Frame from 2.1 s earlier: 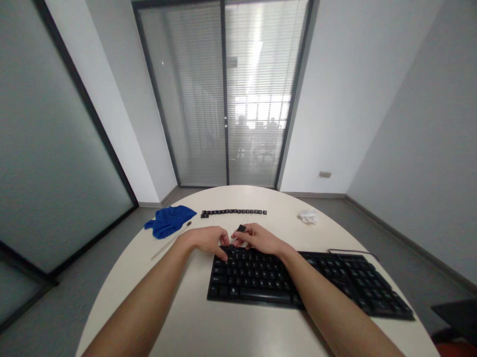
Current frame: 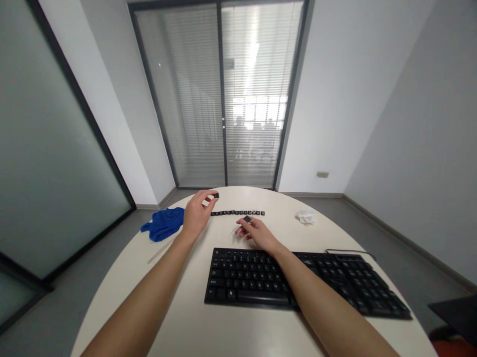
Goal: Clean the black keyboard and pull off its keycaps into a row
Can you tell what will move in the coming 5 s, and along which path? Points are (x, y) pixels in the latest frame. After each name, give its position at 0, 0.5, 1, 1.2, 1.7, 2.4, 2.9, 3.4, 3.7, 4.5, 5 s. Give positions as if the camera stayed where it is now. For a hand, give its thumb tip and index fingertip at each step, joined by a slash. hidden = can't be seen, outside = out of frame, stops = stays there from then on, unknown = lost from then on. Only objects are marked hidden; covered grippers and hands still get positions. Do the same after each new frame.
wire keycap puller with black handle: (247, 220) (245, 221) (245, 223) (245, 223) (245, 222) (241, 233) (236, 242) (237, 241) (237, 239) (242, 235) (252, 223)
black keycap: (216, 195) (206, 215) stops
black keycap: hidden hidden hidden hidden hidden hidden hidden (233, 252) (233, 252) (233, 252) (236, 234)
left hand: (215, 198)/(218, 193) (209, 215)/(211, 213) (208, 218)/(210, 215) (207, 219)/(210, 214) (208, 218)/(210, 215) (223, 225)/(223, 221) (226, 260)/(226, 250) (226, 261)/(226, 251) (229, 260)/(226, 250) (228, 262)/(226, 250) (238, 240)/(235, 234)
right hand: (239, 220)/(237, 225) (238, 222)/(236, 227) (237, 223)/(236, 229) (237, 223)/(236, 229) (238, 222)/(235, 228) (235, 239)/(233, 240) (233, 251)/(233, 249) (231, 249)/(239, 252) (231, 247)/(241, 255) (236, 243)/(234, 253) (243, 222)/(238, 229)

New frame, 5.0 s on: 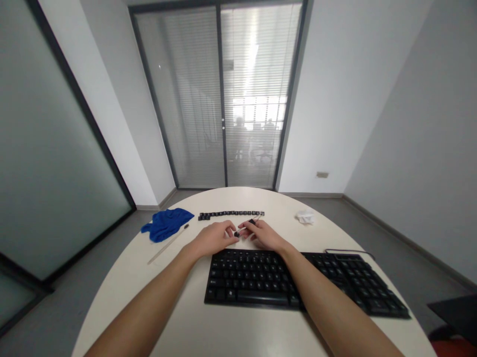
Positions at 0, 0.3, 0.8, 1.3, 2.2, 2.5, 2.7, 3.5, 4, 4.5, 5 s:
black keycap: (236, 234) (238, 230) (238, 230) (237, 229) (238, 228) (238, 229) (238, 229) (239, 232) (226, 211) (212, 216) (212, 217)
left hand: (238, 240)/(235, 234) (238, 234)/(239, 230) (238, 233)/(238, 231) (236, 230)/(238, 230) (237, 233)/(239, 227) (237, 232)/(239, 227) (237, 233)/(240, 228) (237, 235)/(241, 232) (228, 213)/(231, 208) (219, 216)/(219, 214) (216, 219)/(215, 216)

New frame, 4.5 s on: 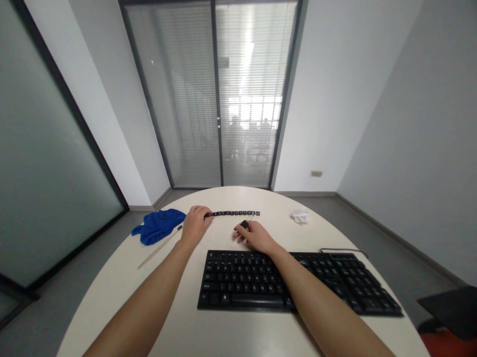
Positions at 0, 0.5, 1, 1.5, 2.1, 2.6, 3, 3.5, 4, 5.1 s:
wire keycap puller with black handle: (244, 225) (244, 226) (244, 225) (244, 226) (244, 226) (244, 223) (241, 234) (236, 239) (235, 243) (246, 221)
black keycap: hidden hidden hidden hidden hidden hidden hidden (227, 254) (227, 254) (233, 235)
left hand: (213, 217)/(214, 214) (211, 219)/(209, 216) (207, 220)/(210, 216) (207, 219)/(209, 215) (207, 219)/(209, 215) (220, 224)/(221, 219) (228, 254)/(227, 252) (222, 258)/(225, 252) (219, 256)/(223, 250) (234, 240)/(234, 236)
right hand: (235, 227)/(235, 233) (235, 227)/(235, 234) (235, 227)/(235, 234) (235, 228)/(235, 235) (235, 228)/(235, 235) (235, 225)/(234, 228) (234, 241)/(233, 246) (231, 247)/(235, 253) (230, 253)/(230, 255) (240, 221)/(235, 227)

